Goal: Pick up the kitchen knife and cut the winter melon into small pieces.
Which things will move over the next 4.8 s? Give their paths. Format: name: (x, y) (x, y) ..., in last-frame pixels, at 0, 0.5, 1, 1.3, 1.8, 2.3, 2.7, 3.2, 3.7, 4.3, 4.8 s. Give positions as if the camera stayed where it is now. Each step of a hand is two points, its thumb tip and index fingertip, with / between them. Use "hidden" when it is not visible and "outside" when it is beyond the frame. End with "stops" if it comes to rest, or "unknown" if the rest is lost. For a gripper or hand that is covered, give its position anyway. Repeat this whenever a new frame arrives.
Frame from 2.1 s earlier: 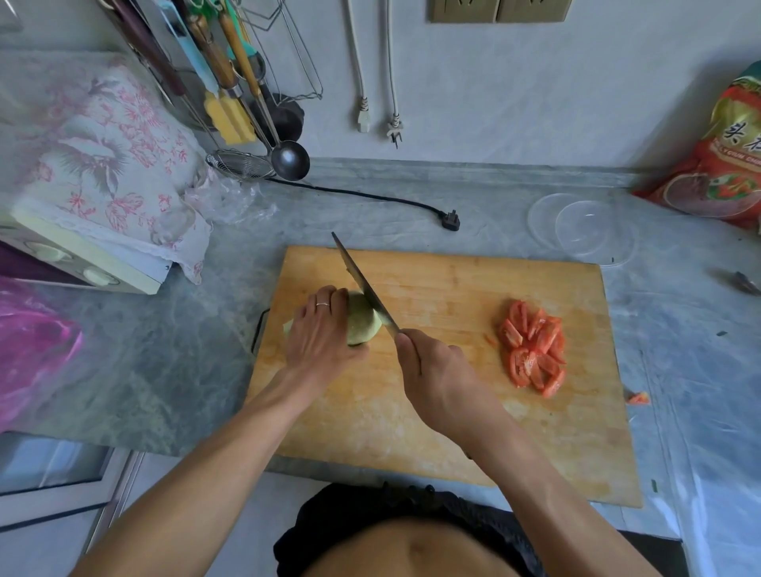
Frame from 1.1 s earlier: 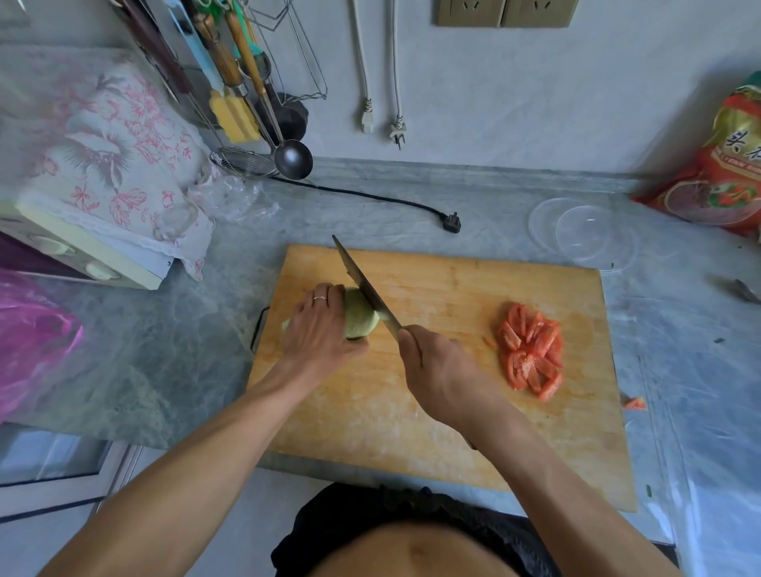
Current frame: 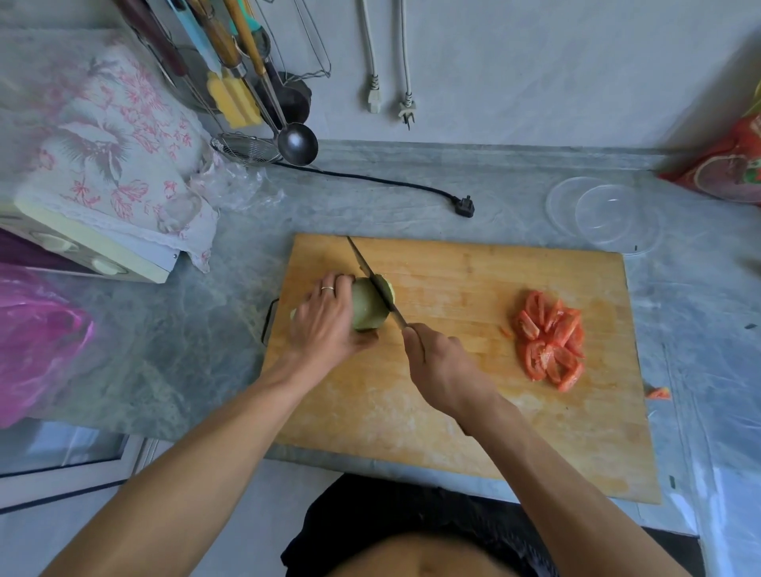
kitchen cleaver with wooden handle: (394, 312) (404, 320) (507, 330) (597, 355) outside outside (550, 327) (439, 315) (401, 308) (374, 324) (378, 333)
peeled pale green winter melon piece: (345, 307) (346, 306) (328, 312) (328, 312) (328, 312) (328, 312) (328, 312) (350, 309) (352, 295) (357, 311) (363, 311)
round winter melon end slice: (385, 289) (385, 289) (426, 293) (524, 285) (697, 371) (662, 373) stops
left hand: (374, 341)/(345, 289) (378, 336)/(350, 280) (404, 293)/(418, 272) (505, 300)/(514, 255) (664, 381)/(677, 338) (606, 331)/(625, 329) (417, 304)/(415, 284) (381, 326)/(356, 270) (386, 315)/(321, 274) (359, 326)/(351, 303) (357, 323)/(346, 303)
right hand: (404, 328)/(411, 357) (421, 327)/(419, 356) (526, 343)/(511, 371) (618, 369)/(595, 401) outside outside/(751, 437) (570, 337)/(558, 372) (457, 323)/(447, 350) (420, 318)/(415, 348) (397, 327)/(415, 362) (400, 341)/(427, 385)

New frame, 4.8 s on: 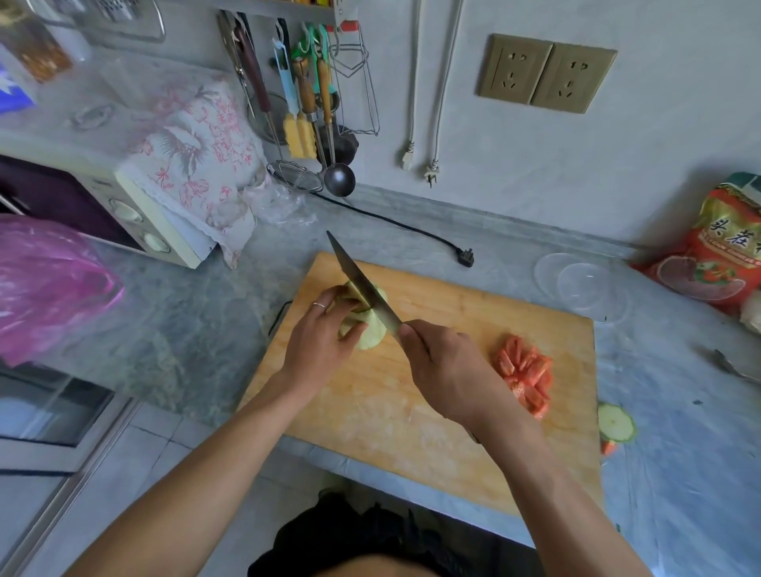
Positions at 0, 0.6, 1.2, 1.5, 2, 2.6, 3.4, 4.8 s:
kitchen cleaver with wooden handle: (386, 314) (387, 312) (386, 311) (386, 306) (389, 310) (392, 311) (389, 311) (378, 298)
peeled pale green winter melon piece: (367, 319) (368, 317) (370, 315) (369, 315) (370, 312) (371, 311) (372, 309) (372, 302)
right hand: (402, 324)/(417, 363) (402, 322)/(416, 358) (400, 321)/(413, 356) (400, 315)/(415, 350) (404, 321)/(418, 355) (407, 322)/(420, 356) (403, 321)/(414, 353) (386, 308)/(399, 331)

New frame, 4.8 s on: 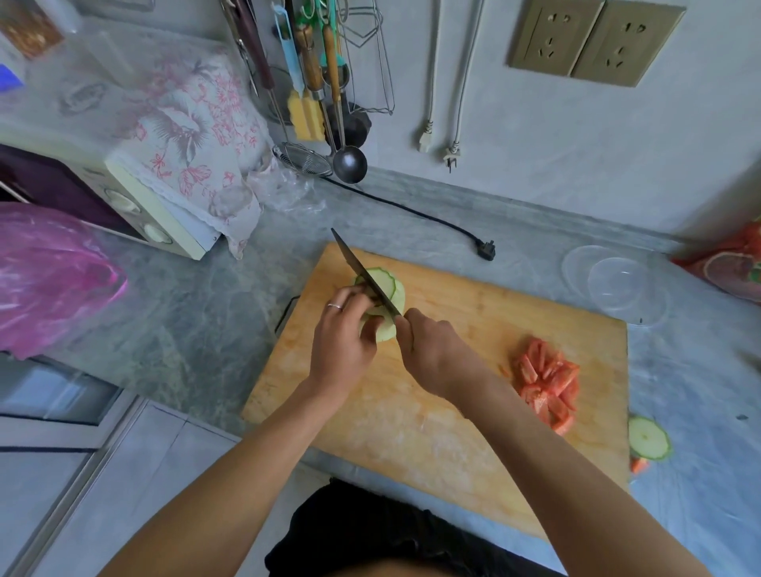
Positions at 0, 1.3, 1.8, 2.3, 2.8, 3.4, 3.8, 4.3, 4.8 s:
kitchen cleaver with wooden handle: (388, 303) (390, 311) (394, 320) (397, 327) (396, 327) (406, 340) (426, 355) (502, 414) (519, 380)
peeled pale green winter melon piece: (382, 302) (384, 303) (386, 304) (388, 307) (388, 309) (388, 322) (390, 326) (401, 327) (401, 325)
left hand: (376, 320)/(377, 307) (380, 322)/(377, 307) (379, 320)/(377, 308) (380, 322)/(377, 309) (376, 325)/(377, 307) (377, 328)/(421, 298) (376, 323)/(420, 298) (383, 329)/(420, 293) (398, 308)/(392, 269)
right hand: (396, 315)/(410, 340) (396, 326)/(408, 343) (402, 335)/(414, 351) (407, 344)/(420, 361) (405, 341)/(417, 359) (421, 357)/(432, 383) (443, 378)/(462, 402) (527, 429)/(532, 449) (530, 396)/(530, 415)

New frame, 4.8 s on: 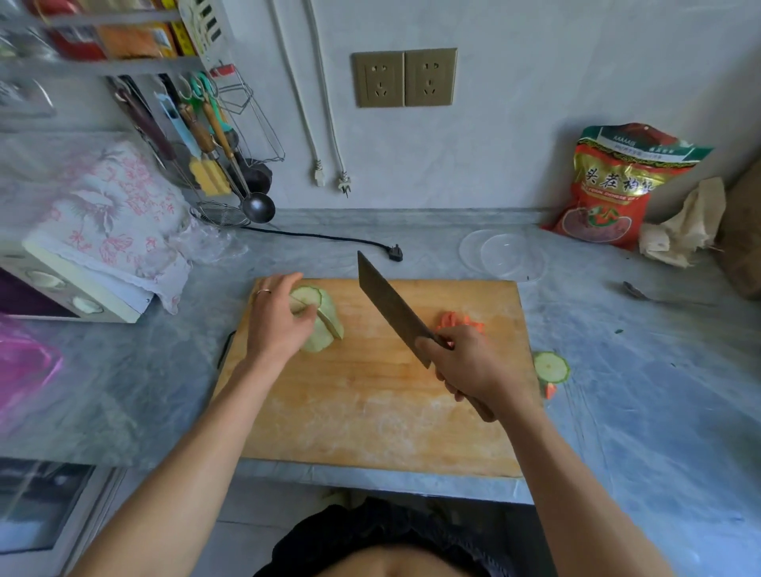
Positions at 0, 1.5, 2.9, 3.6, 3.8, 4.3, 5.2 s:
kitchen cleaver with wooden handle: (413, 331) (347, 315) (359, 338) (351, 334) (350, 329) (347, 326) (352, 338)
peeled pale green winter melon piece: (315, 318) (298, 307) (334, 338) stops
peeled pale green winter melon half: hidden (251, 352) (258, 338) stops
left hand: (312, 306)/(300, 275) (260, 391)/(303, 357) (344, 372)/(341, 328) stops
right hand: (422, 340)/(430, 358) (351, 331)/(356, 355) (366, 349)/(375, 381) (359, 343)/(367, 372) (356, 340)/(363, 368) (352, 338)/(359, 365) (358, 351)/(361, 366)

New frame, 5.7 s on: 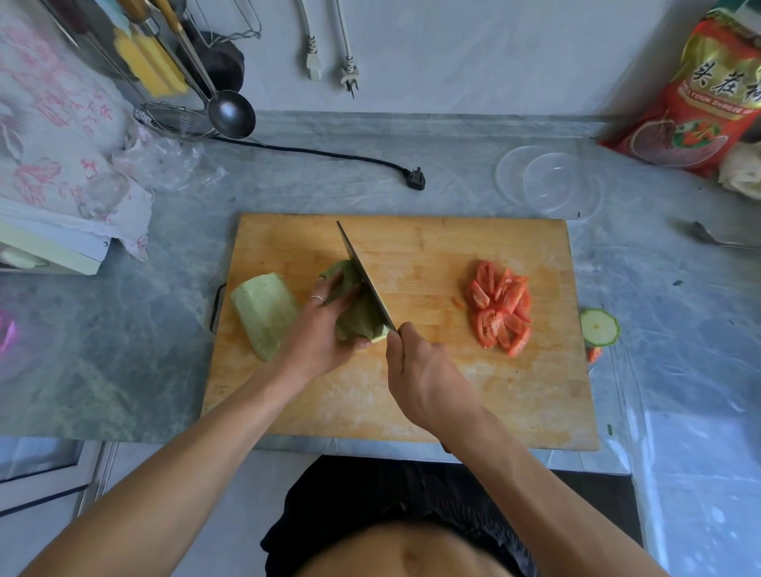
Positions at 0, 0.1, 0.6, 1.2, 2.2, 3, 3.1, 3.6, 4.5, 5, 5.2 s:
kitchen cleaver with wooden handle: (385, 314) (383, 315) (382, 311) (380, 313) (382, 319) (377, 317) (378, 317) (377, 314) (368, 317) (374, 329) (378, 328)
peeled pale green winter melon piece: (357, 302) (355, 303) (357, 301) (356, 302) (356, 318) (356, 318) (356, 318) (356, 318) (353, 308) stops
left hand: (368, 341)/(362, 281) (368, 341)/(361, 282) (369, 337)/(362, 281) (368, 337)/(359, 281) (351, 291)/(381, 297) (354, 284)/(381, 291) (357, 284)/(383, 291) (350, 287)/(380, 293) (358, 321)/(351, 290) (366, 324)/(351, 288) (362, 326)/(353, 292)
right hand: (389, 333)/(397, 353) (389, 334)/(400, 357) (387, 331)/(396, 352) (385, 332)/(394, 352) (383, 338)/(395, 356) (379, 333)/(393, 356) (380, 335)/(394, 357) (380, 329)/(391, 353) (381, 323)/(391, 365) (379, 342)/(387, 375) (384, 344)/(391, 375)

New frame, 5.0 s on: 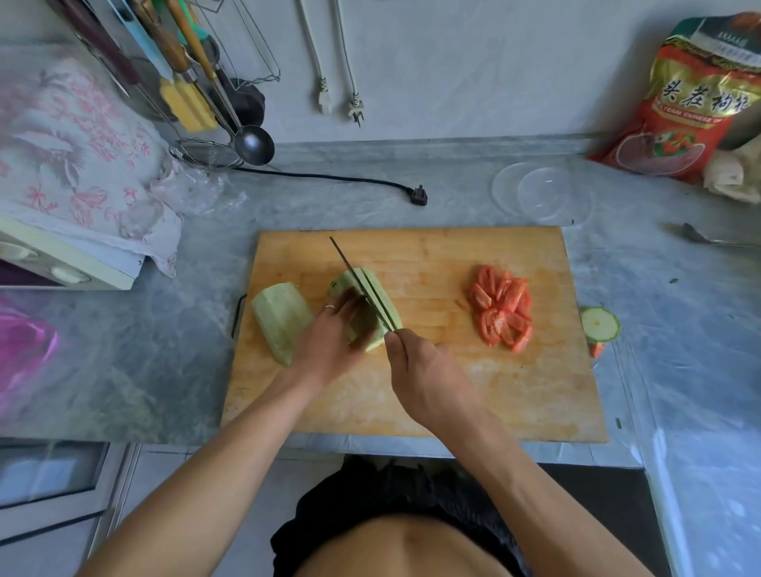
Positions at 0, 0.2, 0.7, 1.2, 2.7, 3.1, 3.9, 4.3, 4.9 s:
kitchen cleaver with wooden handle: (383, 319) (386, 318) (385, 317) (380, 316) (380, 313) (382, 316) (391, 330) (388, 330) (373, 298)
left hand: (376, 325)/(362, 293) (372, 327)/(363, 297) (371, 327)/(370, 300) (369, 331)/(367, 298) (370, 337)/(361, 295) (371, 333)/(360, 294) (365, 277)/(371, 313) (366, 272)/(366, 306) (321, 255)/(336, 279)
right hand: (387, 330)/(396, 361) (392, 332)/(400, 362) (390, 329)/(403, 361) (385, 334)/(396, 358) (386, 331)/(394, 348) (390, 333)/(397, 352) (383, 304)/(393, 296) (380, 314)/(397, 313) (387, 276)/(399, 305)

